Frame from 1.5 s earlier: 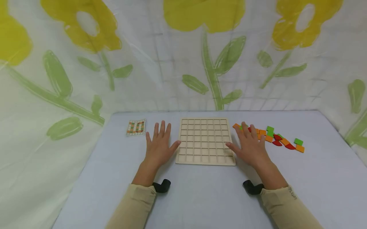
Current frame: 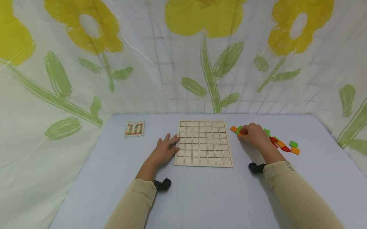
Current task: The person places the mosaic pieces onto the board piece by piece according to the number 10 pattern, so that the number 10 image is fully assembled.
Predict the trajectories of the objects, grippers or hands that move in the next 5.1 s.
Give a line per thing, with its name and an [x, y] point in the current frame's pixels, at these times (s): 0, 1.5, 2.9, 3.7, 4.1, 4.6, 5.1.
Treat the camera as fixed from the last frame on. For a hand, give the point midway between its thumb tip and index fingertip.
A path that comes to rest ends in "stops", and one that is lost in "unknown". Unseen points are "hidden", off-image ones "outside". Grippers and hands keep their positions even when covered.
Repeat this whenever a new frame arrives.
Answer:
orange square tile: [243, 133] [208, 129] stops
red quarter-circle tile: [246, 132] [246, 132] [246, 131] [223, 123] [215, 129] stops
right hand: [238, 136] [206, 129] [243, 130] [224, 125] [215, 128] [214, 129] [234, 123]

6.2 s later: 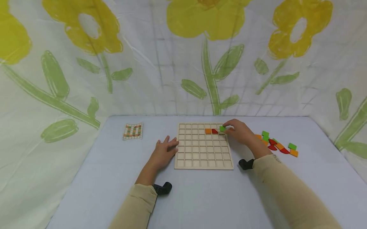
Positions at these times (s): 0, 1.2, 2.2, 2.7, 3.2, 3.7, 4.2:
green square tile: [222, 128] [216, 137] stops
orange square tile: [232, 131] [232, 131] [231, 131] [219, 140] [217, 142] stops
right hand: [221, 129] [226, 125] [230, 131] [216, 140] [216, 143] [228, 128] [237, 135]

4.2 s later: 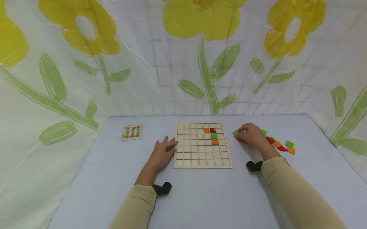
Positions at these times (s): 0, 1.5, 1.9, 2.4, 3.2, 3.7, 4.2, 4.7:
green square tile: [236, 133] [217, 148] stops
red quarter-circle tile: [270, 140] [270, 140] [270, 140] [270, 140] [269, 139] [256, 138] [222, 153] [217, 154]
right hand: [235, 133] [214, 149] [219, 144] [265, 138] [268, 141] [251, 138] [219, 152] [215, 153]

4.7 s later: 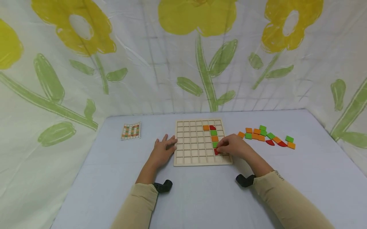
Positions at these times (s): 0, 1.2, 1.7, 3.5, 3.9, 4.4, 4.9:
orange square tile: [241, 134] [241, 134] [238, 135] [210, 152] stops
red quarter-circle tile: [270, 142] [270, 142] [270, 142] [270, 142] [267, 141] [244, 134] [212, 123]
right hand: [215, 150] [241, 137] [237, 138] [275, 144] [266, 144] [244, 136] [209, 123]

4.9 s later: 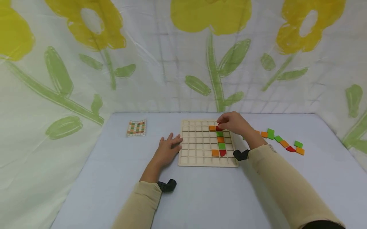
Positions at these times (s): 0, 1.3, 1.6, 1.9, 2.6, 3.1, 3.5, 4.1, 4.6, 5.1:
red quarter-circle tile: [219, 124] [204, 127] stops
green square tile: [250, 137] [250, 137] [250, 137] [250, 137] [250, 137] [250, 137] [250, 137] [244, 139] [229, 131] [205, 133]
right hand: [216, 124] [202, 130] [202, 130] [203, 129] [201, 128] [205, 126] [241, 121] [244, 140] [229, 132] [204, 134]

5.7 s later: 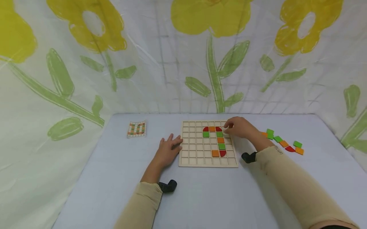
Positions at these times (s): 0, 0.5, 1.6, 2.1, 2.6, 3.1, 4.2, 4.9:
orange square tile: [253, 138] [252, 137] [235, 137] [207, 140] stops
right hand: [223, 131] [249, 138] [234, 138] [206, 141] [206, 141] [236, 129] [269, 132] [267, 135]

